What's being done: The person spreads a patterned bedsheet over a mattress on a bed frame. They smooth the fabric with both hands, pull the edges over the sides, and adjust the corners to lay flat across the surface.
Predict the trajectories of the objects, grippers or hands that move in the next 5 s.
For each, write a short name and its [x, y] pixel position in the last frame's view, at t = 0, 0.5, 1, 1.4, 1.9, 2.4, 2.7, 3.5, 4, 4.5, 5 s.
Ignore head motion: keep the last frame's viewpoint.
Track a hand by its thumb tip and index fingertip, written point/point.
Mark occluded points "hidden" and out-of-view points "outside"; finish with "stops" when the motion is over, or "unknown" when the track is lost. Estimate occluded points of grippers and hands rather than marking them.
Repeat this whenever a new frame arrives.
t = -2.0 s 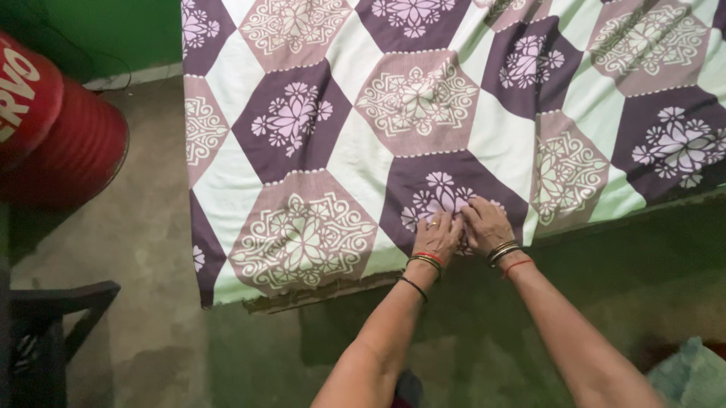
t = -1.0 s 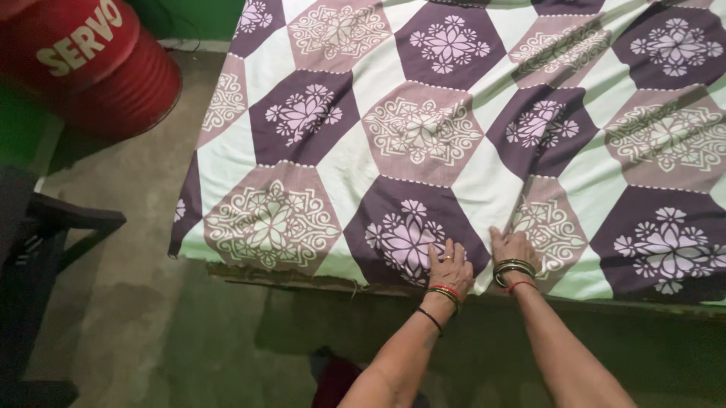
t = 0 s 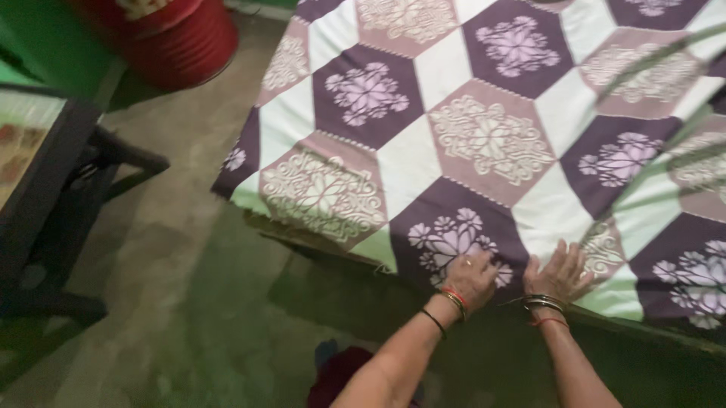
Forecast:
purple and white hexagon-patterned bedsheet: [522, 147] [463, 128] [405, 136] [388, 134] [387, 124] [394, 123] [439, 133] [524, 161] [522, 164] [522, 161] [535, 159]
left hand: [491, 281]/[490, 272] [365, 225]/[360, 202] [288, 205]/[280, 187] [257, 199]/[257, 182] [236, 197]/[235, 191] [272, 188]/[268, 165] [276, 194]/[273, 173] [396, 259]/[406, 231] [458, 266]/[468, 236] [473, 243]/[478, 221] [531, 257]/[535, 233]
right hand: [530, 259]/[556, 242] [443, 246]/[451, 225] [311, 223]/[305, 200] [278, 222]/[276, 190] [253, 222]/[253, 188] [307, 168]/[325, 148] [291, 221]/[289, 194] [420, 263]/[414, 235] [480, 266]/[478, 238] [515, 261]/[515, 235] [551, 270]/[548, 242]

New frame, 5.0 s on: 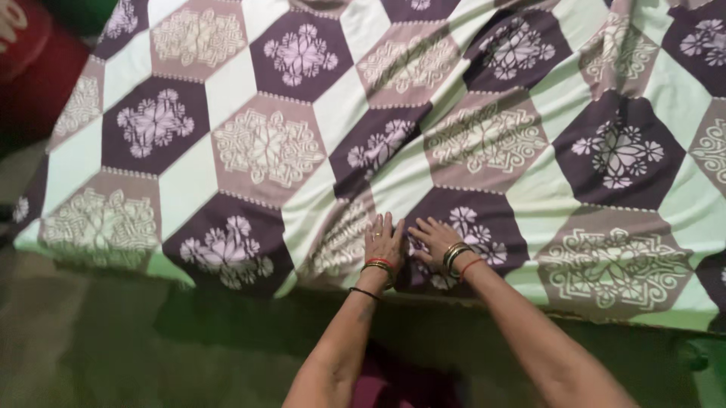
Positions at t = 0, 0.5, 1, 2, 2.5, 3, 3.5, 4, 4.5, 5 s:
purple and white hexagon-patterned bedsheet: [383, 145] [422, 134] [450, 153] [458, 152] [446, 152] [435, 157] [426, 161] [434, 155] [447, 149] [417, 155]
left hand: [398, 245]/[398, 220] [438, 265]/[445, 231] [471, 280]/[474, 258] [546, 299]/[534, 291] [495, 299]/[487, 285] [372, 266]/[374, 234] [333, 245]/[325, 252] [335, 248]/[337, 258] [355, 256]/[350, 226] [429, 256]/[418, 231]
right hand: [415, 255]/[410, 226] [479, 261]/[457, 230] [516, 288]/[519, 283] [550, 299]/[555, 285] [512, 320]/[509, 294] [420, 273]/[409, 250] [389, 275]/[378, 247] [374, 270]/[359, 243] [384, 260]/[374, 229] [473, 229]/[484, 203]

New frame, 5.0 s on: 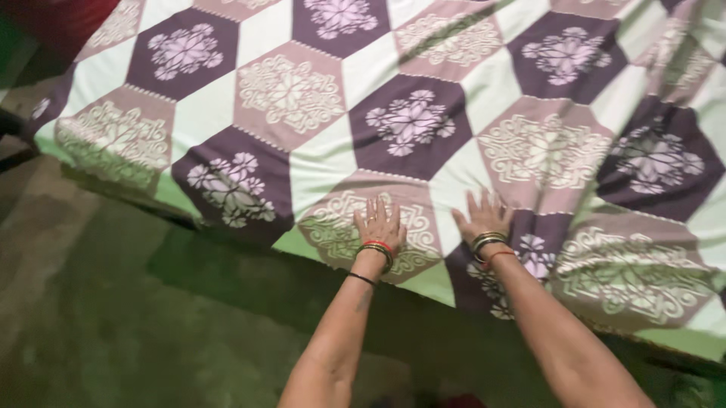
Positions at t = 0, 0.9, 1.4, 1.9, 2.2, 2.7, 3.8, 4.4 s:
purple and white hexagon-patterned bedsheet: [411, 130] [420, 115] [404, 108] [420, 91] [427, 87] [432, 106] [499, 134] [507, 178]
left hand: [403, 228]/[398, 203] [494, 247]/[508, 226] [518, 287]/[529, 265] [518, 293]/[538, 271] [534, 299]/[544, 280] [573, 301]/[585, 281] [607, 298]/[613, 269] [655, 329]/[651, 314]
right hand: [452, 212]/[469, 192] [521, 250]/[520, 229] [584, 274]/[586, 266] [555, 274]/[559, 255] [565, 282]/[571, 263] [601, 326]/[602, 277] [633, 316]/[629, 273] [698, 332]/[694, 328]

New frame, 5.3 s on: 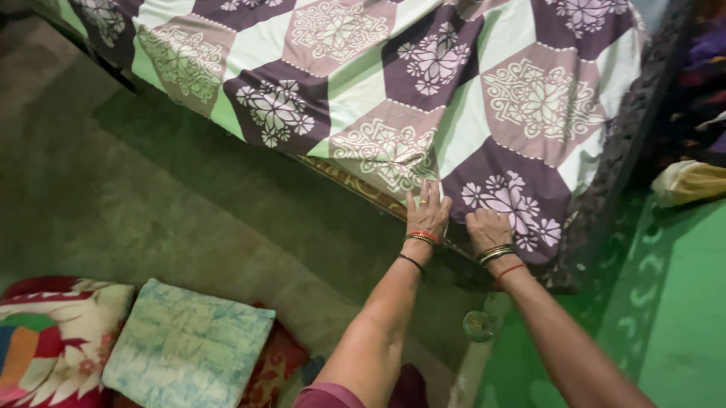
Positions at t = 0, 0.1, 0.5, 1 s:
left hand: [442, 210]/[445, 200] [444, 210]/[445, 204] [459, 234]/[465, 227] [441, 230]/[446, 222]
right hand: [473, 228]/[473, 223] [481, 228]/[482, 229] [486, 239]/[489, 237] [464, 213]/[469, 205]

